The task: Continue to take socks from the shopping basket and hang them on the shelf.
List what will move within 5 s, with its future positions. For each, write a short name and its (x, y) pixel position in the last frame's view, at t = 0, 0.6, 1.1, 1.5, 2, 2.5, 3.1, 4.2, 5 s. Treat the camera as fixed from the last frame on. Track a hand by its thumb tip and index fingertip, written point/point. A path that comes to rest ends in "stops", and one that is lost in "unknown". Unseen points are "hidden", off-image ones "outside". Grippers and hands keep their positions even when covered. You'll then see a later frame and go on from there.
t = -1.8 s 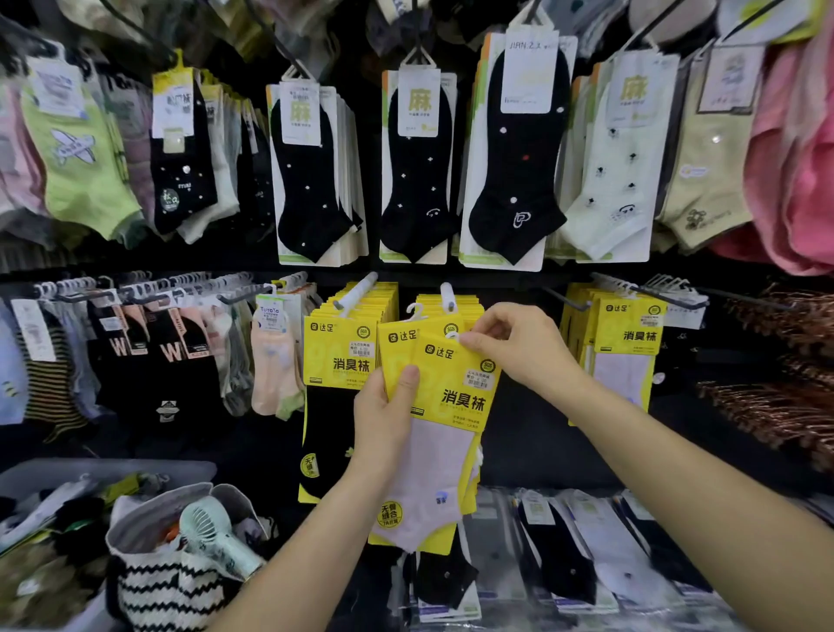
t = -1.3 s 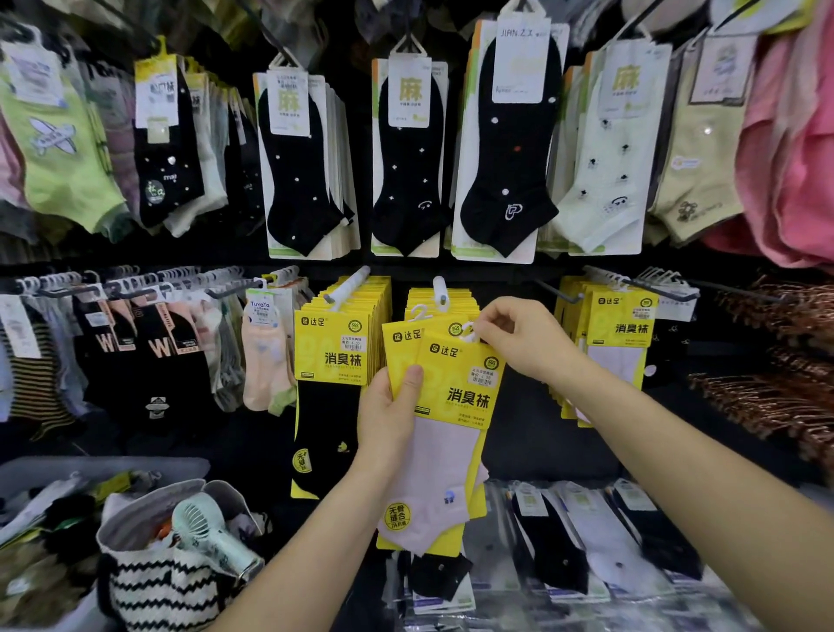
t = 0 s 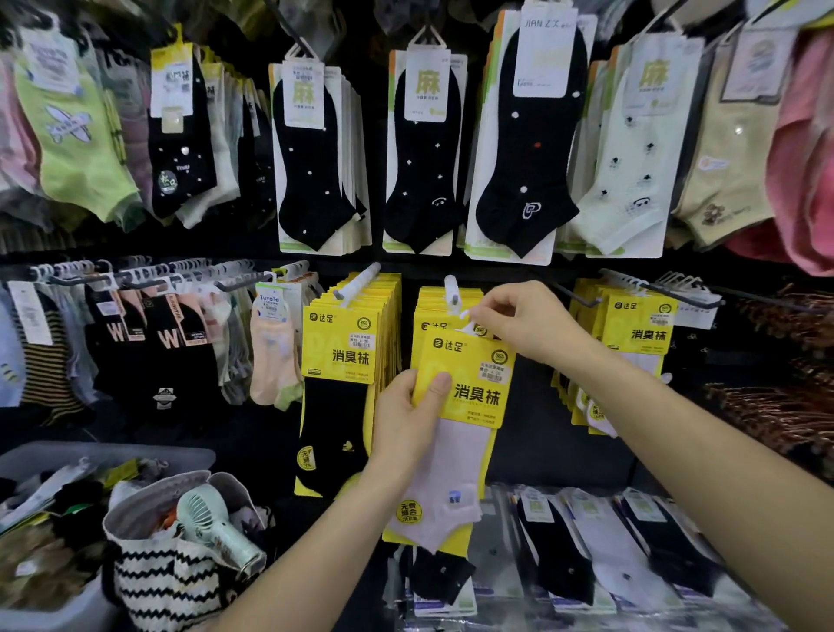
lilac socks on yellow card: (448, 440) (449, 415) (466, 421) (461, 427) (451, 411) (454, 410) (453, 387) (449, 415) (449, 415)
left hand: (445, 372)/(448, 386) (432, 351)/(435, 365) (440, 353)/(449, 359) (439, 358)/(447, 363) (429, 352)/(434, 358) (435, 353)/(419, 333) (442, 328)/(436, 300) outside outside
right hand: (467, 307)/(472, 324) (462, 280)/(464, 298) (468, 279)/(470, 300) (473, 290)/(469, 304) (466, 279)/(465, 295) (462, 333)/(476, 312) (462, 330)/(478, 305) outside outside

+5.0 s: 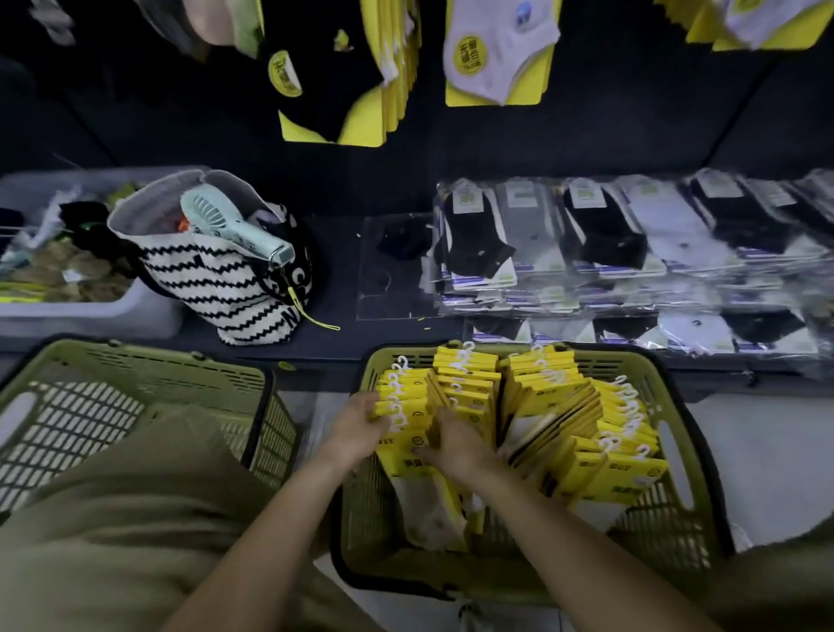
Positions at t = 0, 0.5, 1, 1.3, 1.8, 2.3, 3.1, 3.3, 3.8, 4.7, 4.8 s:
beige socks on yellow card: (420, 485) (417, 486) (437, 500) (454, 475) (539, 354) (556, 219) outside outside outside outside outside
white socks on yellow card: hidden hidden hidden hidden hidden (471, 224) outside outside outside (455, 1) (457, 14)
left hand: (388, 417)/(375, 393) (379, 425)/(371, 397) (413, 457)/(391, 407) (463, 437)/(436, 389) (536, 294)/(506, 252) (508, 92)/(480, 66) outside outside outside outside outside
right hand: (412, 448)/(429, 413) (400, 455)/(426, 423) (440, 466)/(455, 431) (474, 418)/(494, 379) (543, 277)/(573, 262) (584, 56)/(587, 55) outside outside outside outside outside

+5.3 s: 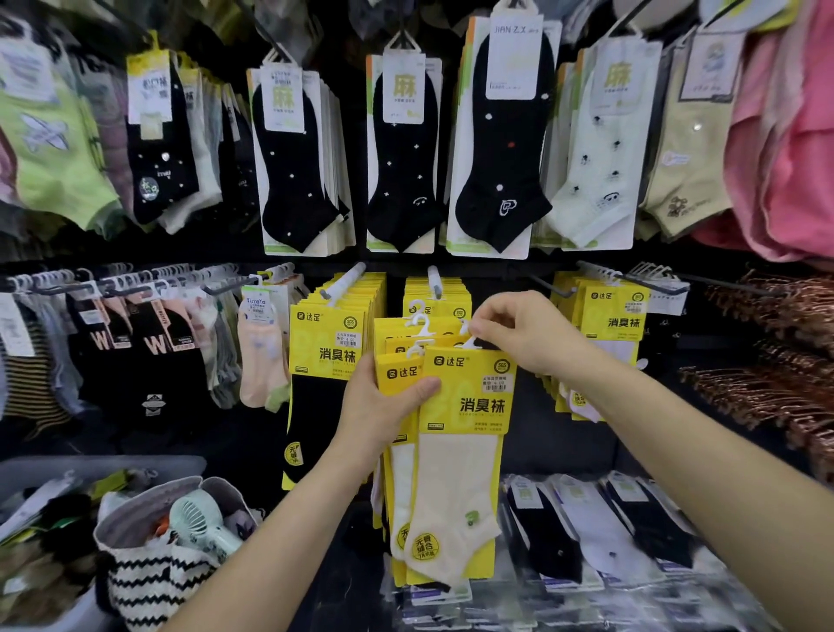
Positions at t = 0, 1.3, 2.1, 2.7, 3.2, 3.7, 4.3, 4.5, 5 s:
beige socks on yellow card: (457, 463) (442, 383) hidden hidden hidden hidden hidden hidden hidden
white socks on yellow card: (401, 466) (356, 440) (444, 444) (414, 433) (417, 439) (446, 387) (410, 375) stops
black socks on yellow card: hidden hidden hidden (371, 447) (377, 443) (384, 439) (361, 438) (390, 435) (437, 438)
left hand: (436, 379)/(405, 354) (383, 357)/(357, 344) (408, 357)/(412, 348) (369, 346)/(369, 343) (414, 369)/(391, 351) (376, 356)/(355, 338) (353, 352)/(336, 335) (385, 346)/(366, 330) (394, 327)/(391, 319)
right hand: (464, 323)/(468, 334) (466, 298)/(481, 299) (451, 354)/(455, 344) (450, 343)/(455, 342) (455, 324)/(454, 329) (464, 284)/(458, 293) (457, 283)/(457, 287) (424, 307)/(441, 313) (444, 332)/(464, 338)

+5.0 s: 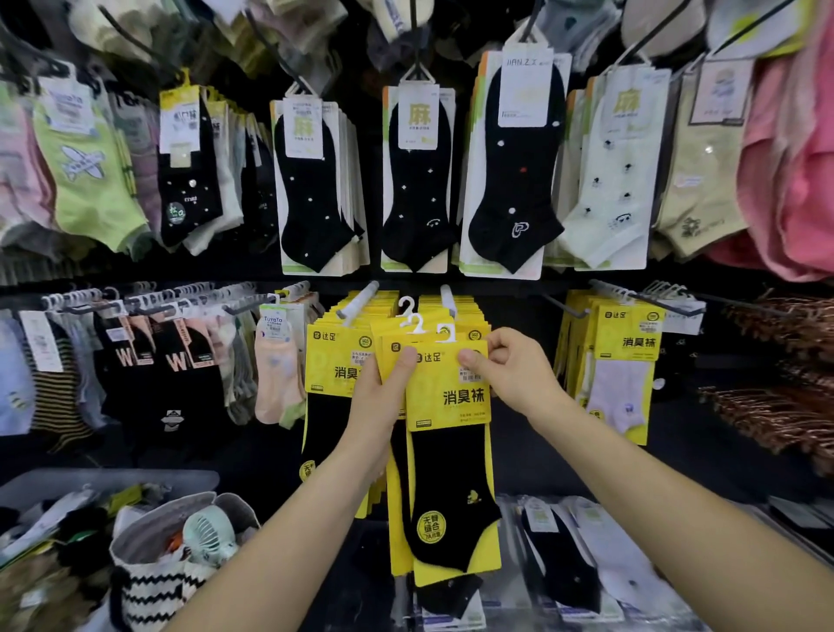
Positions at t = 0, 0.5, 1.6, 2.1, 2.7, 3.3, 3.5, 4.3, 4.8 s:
black socks on yellow card: (451, 459) (477, 420) hidden hidden hidden hidden hidden hidden hidden
black socks on yellow card: (397, 456) (369, 447) (454, 464) (454, 419) (469, 432) hidden hidden hidden hidden
black socks on yellow card: hidden hidden (407, 451) (360, 442) (412, 456) (431, 472) (441, 468) (450, 413) hidden
lilac socks on yellow card: hidden hidden hidden hidden hidden hidden hidden (368, 453) (446, 466)
left hand: (409, 347)/(405, 338) (338, 348)/(347, 342) (416, 361)/(423, 357) (334, 358)/(346, 351) (398, 367)/(401, 356) (439, 383)/(430, 379) (447, 384)/(438, 377) (351, 376)/(363, 372) (437, 379)/(447, 383)
right hand: (458, 352)/(477, 358) (489, 330)/(495, 333) (476, 350)/(485, 358) (473, 327)/(479, 335) (453, 362)/(461, 366) (457, 365)/(461, 368) (471, 350)/(473, 360) (453, 304)/(452, 314) (461, 326)/(463, 336)

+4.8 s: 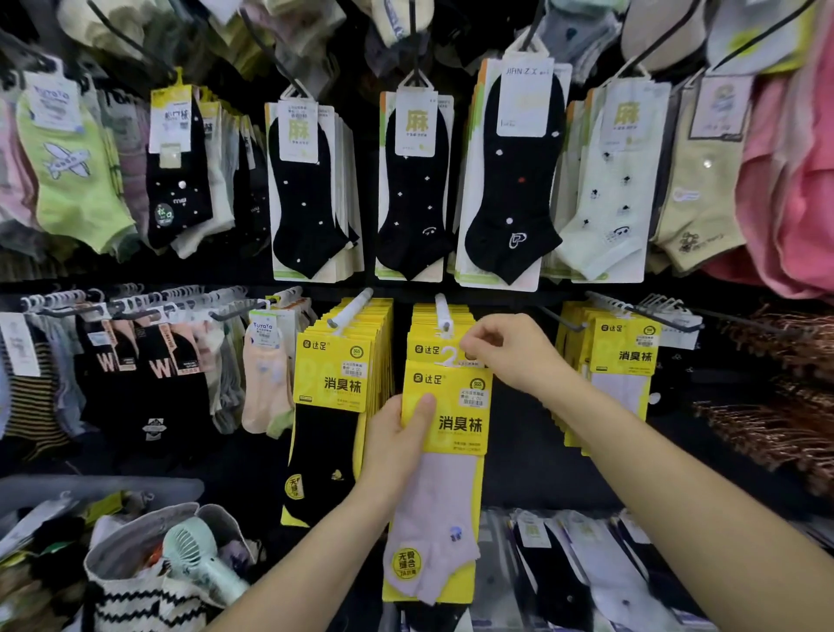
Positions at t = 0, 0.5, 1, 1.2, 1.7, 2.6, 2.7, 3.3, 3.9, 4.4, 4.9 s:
lilac socks on yellow card: (438, 482) (445, 457) (443, 434) (441, 433) (444, 429) (448, 429) (447, 432) (438, 502) stops
left hand: (430, 392)/(440, 396) (438, 370)/(443, 379) (428, 390)/(412, 372) (445, 352)/(403, 328) (449, 349)/(442, 328) (450, 403)/(441, 385) (450, 422)/(434, 402) outside outside outside outside
right hand: (455, 338)/(457, 348) (461, 328)/(462, 336) (452, 344)/(473, 322) (452, 368)/(478, 337) (445, 378)/(453, 339) (443, 410)/(453, 383) (447, 434)/(463, 403) outside outside outside outside

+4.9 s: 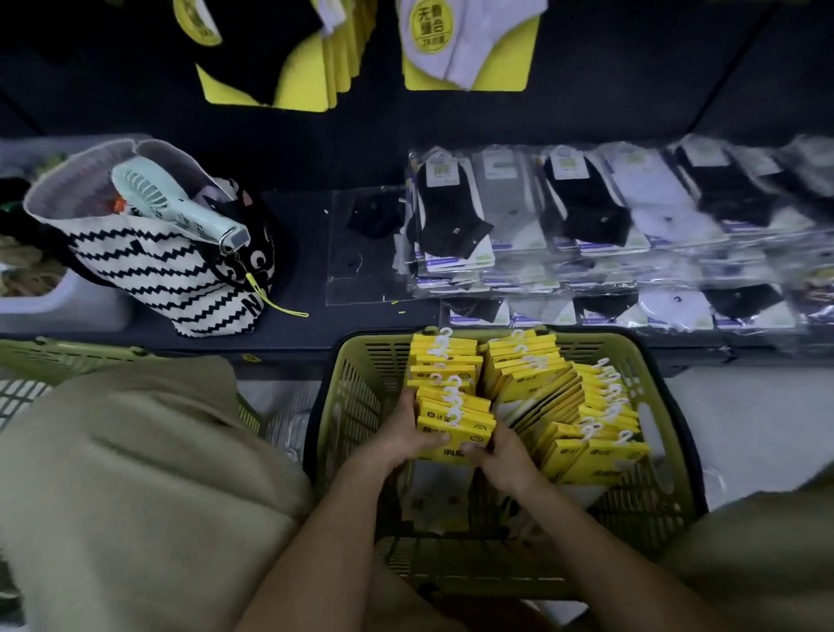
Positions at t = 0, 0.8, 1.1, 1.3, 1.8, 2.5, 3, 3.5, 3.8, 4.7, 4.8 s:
gray socks on yellow card: (443, 476) (478, 396) (508, 318) (550, 256) outside outside outside outside hidden hidden hidden
lilac socks on yellow card: hidden (418, 393) (427, 315) (449, 249) outside outside outside outside outside outside outside
left hand: (448, 440)/(426, 392) (476, 318)/(452, 291) (482, 183)/(464, 163) (493, 67)/(482, 57) outside outside outside outside outside outside outside
right hand: (460, 444)/(464, 415) (484, 318)/(510, 316) (523, 188)/(540, 197) (564, 79)/(578, 88) outside outside outside outside outside outside outside

